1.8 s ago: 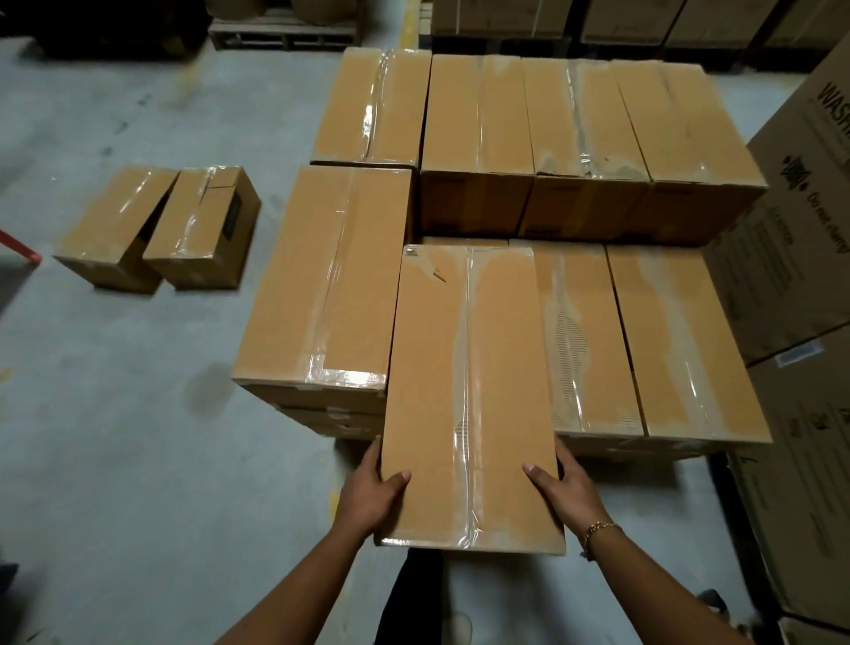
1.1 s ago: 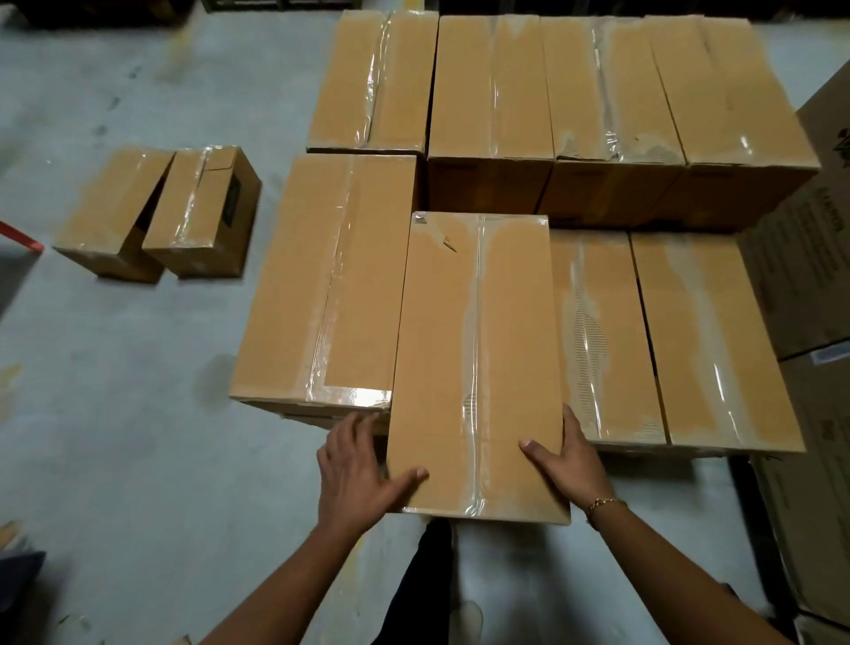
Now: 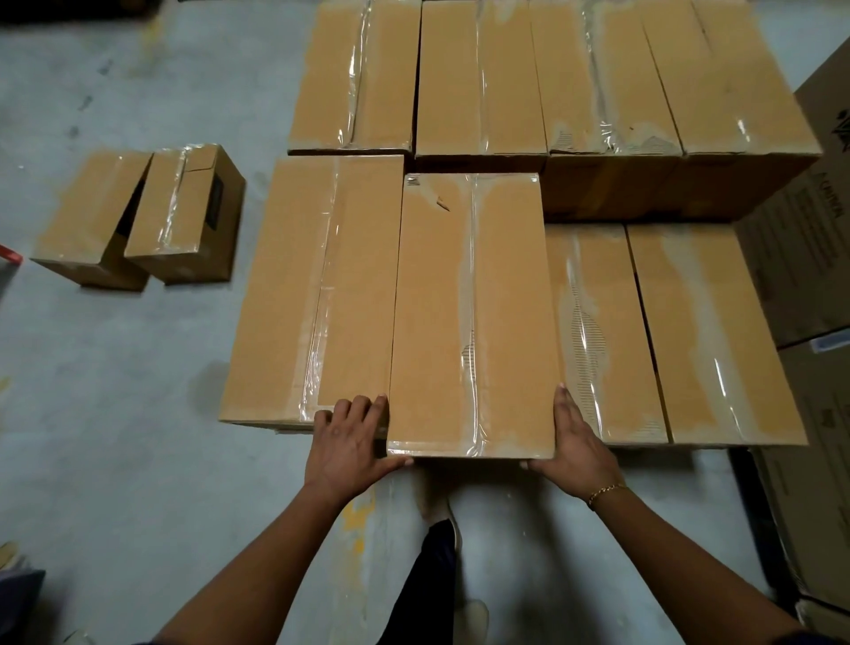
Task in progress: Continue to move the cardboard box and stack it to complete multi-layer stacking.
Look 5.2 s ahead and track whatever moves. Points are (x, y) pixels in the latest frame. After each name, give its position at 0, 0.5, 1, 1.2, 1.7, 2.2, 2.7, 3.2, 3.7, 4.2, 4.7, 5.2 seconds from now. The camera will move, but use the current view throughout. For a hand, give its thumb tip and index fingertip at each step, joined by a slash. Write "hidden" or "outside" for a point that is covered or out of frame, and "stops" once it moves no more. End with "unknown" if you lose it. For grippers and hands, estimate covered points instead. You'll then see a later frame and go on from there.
taped cardboard box with small gash: (471, 306) (473, 291) (475, 288) (474, 285) (475, 288) (475, 288) (477, 276) stops
left hand: (411, 456)/(377, 402) (413, 433)/(380, 400) (409, 436)/(379, 374) (399, 434)/(380, 375) (396, 430)/(386, 378) (395, 434)/(385, 381) (368, 481)/(360, 427) (116, 522)/(89, 453) outside outside outside (41, 172)/(54, 188)
right hand: (518, 465)/(561, 381) (518, 441)/(561, 362) (521, 441)/(569, 365) (524, 440)/(567, 367) (525, 439)/(564, 369) (526, 443)/(564, 373) (545, 480)/(566, 424) (395, 490)/(420, 407) (12, 411)/(54, 339) outside/(3, 221) (14, 152)/(50, 137) (114, 176)/(146, 179)

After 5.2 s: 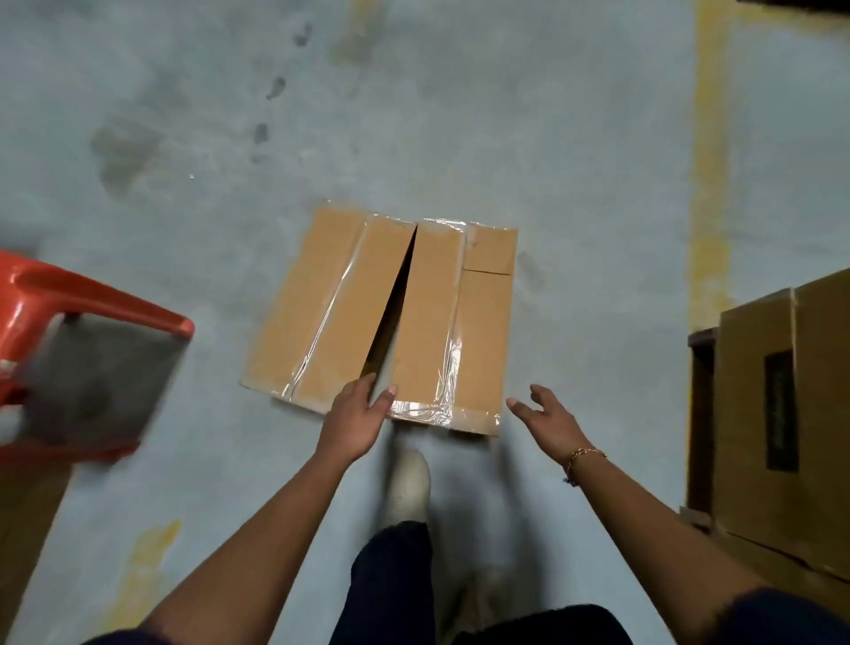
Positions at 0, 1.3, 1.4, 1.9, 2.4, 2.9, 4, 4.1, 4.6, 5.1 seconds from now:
taped cardboard box with slit flap: (454, 326) (589, 285) (672, 289) outside hidden hidden hidden hidden hidden hidden
left hand: (395, 384)/(379, 381) (519, 359)/(469, 312) (601, 385)/(517, 309) unknown
right hand: (509, 399)/(530, 385) (671, 432)/(692, 412) (805, 506)/(825, 475) unknown

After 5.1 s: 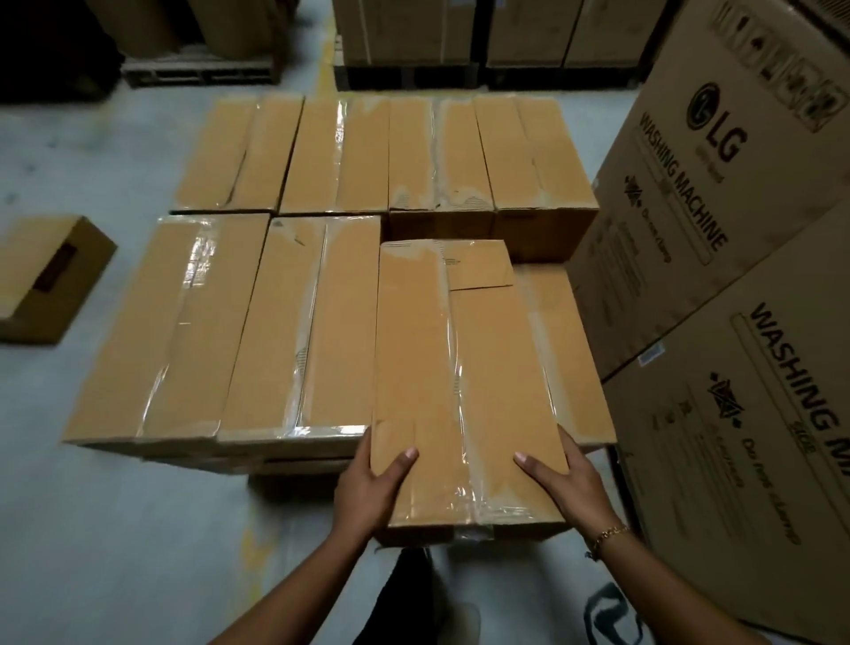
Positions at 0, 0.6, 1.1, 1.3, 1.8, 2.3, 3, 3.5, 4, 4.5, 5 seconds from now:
taped cardboard box with slit flap: (458, 375) (446, 376) (448, 378) (447, 378) (446, 346) (445, 317) stops
left hand: (413, 446)/(381, 423) (410, 449)/(376, 430) (418, 484)/(376, 428) (411, 531)/(375, 433) (400, 490)/(372, 424) (400, 439)/(376, 377) (387, 448)/(372, 378) (389, 437)/(374, 379) (381, 442)/(357, 386) (271, 496)/(232, 439) outside
right hand: (516, 455)/(545, 422) (493, 455)/(517, 427) (486, 489)/(527, 436) (490, 535)/(532, 446) (492, 481)/(527, 406) (490, 445)/(522, 375) (491, 438)/(520, 367) (491, 442)/(518, 373) (491, 437)/(521, 381) (432, 455)/(453, 384) (95, 441)/(121, 360)

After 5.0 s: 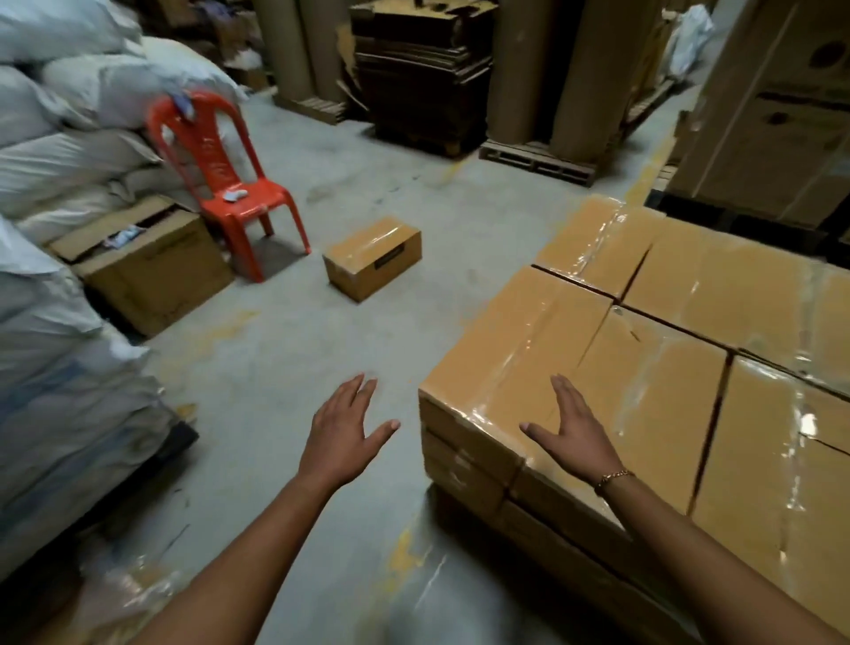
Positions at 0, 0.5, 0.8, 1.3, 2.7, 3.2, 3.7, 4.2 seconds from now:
plain taped cardboard box: (372, 255) (372, 255) (372, 255) (372, 255) (376, 254) (387, 191) (401, 146) (407, 163)
left hand: (397, 417)/(371, 377) (286, 280)/(275, 273) (282, 219)/(275, 221) (286, 176)/(285, 183) (347, 236)/(343, 245) (346, 170)/(347, 177) (354, 116)/(360, 124) (370, 119)/(378, 132)
right hand: (522, 422)/(553, 374) (391, 298)/(417, 281) (370, 238)/(388, 235) (347, 188)/(361, 192) (365, 251)/(372, 263) (370, 184)/(378, 194) (363, 125)/(382, 139) (346, 147)/(359, 145)

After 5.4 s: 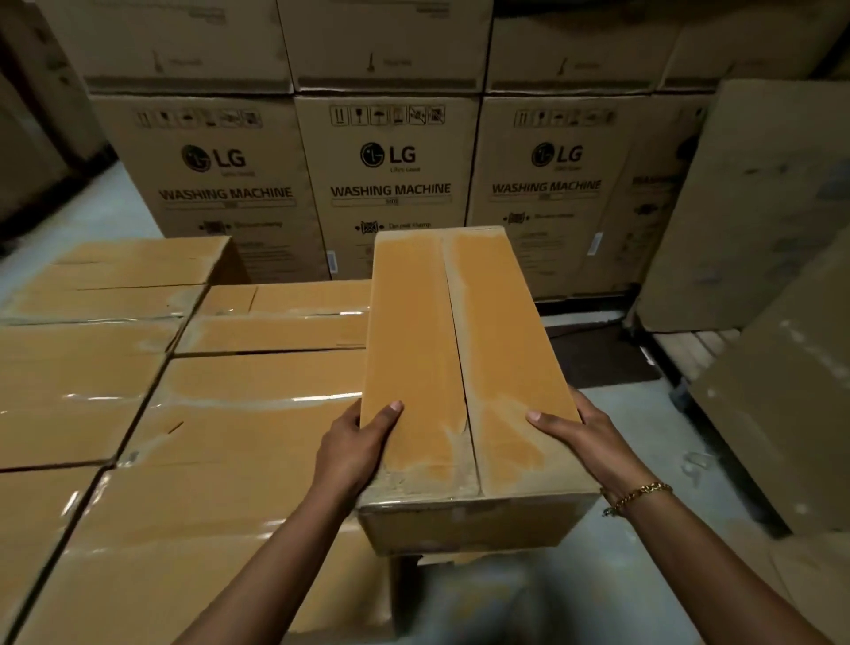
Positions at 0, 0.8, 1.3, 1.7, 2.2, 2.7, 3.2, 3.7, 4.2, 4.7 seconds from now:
plain taped cardboard box: (460, 362) (439, 206) (391, 178) (384, 192) (368, 232) (356, 248) (355, 245) (348, 246) (329, 240) (316, 241)
left hand: (397, 396)/(389, 400) (420, 223)/(411, 242) (389, 196)/(378, 217) (404, 209)/(390, 228) (401, 247)/(388, 261) (395, 265)/(392, 276) (426, 255)/(383, 280) (417, 257)/(384, 282) (396, 264)/(367, 283) (381, 264)/(351, 281)
right hand: (528, 414)/(536, 384) (484, 212)/(478, 208) (430, 176)/(420, 174) (415, 171)/(400, 185) (397, 212)/(389, 219) (393, 235)/(383, 238) (426, 236)/(391, 228) (420, 239)/(384, 226) (398, 234)/(365, 222) (386, 236)/(354, 229)

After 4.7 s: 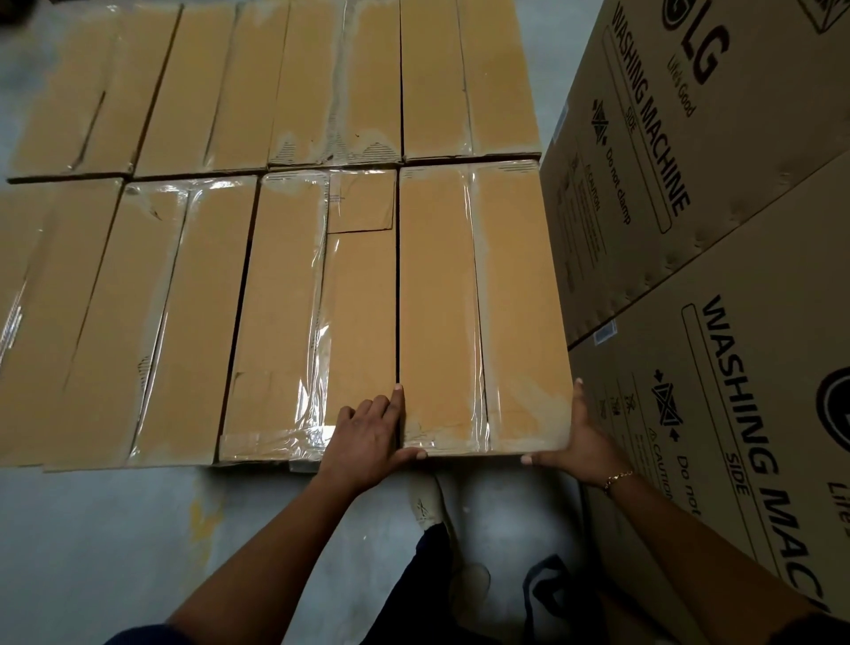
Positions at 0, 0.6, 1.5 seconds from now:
left hand: (426, 448)/(393, 384) (411, 465)/(391, 389) (419, 457)/(390, 392)
right hand: (519, 461)/(579, 375) (537, 460)/(580, 373) (527, 451)/(567, 396)

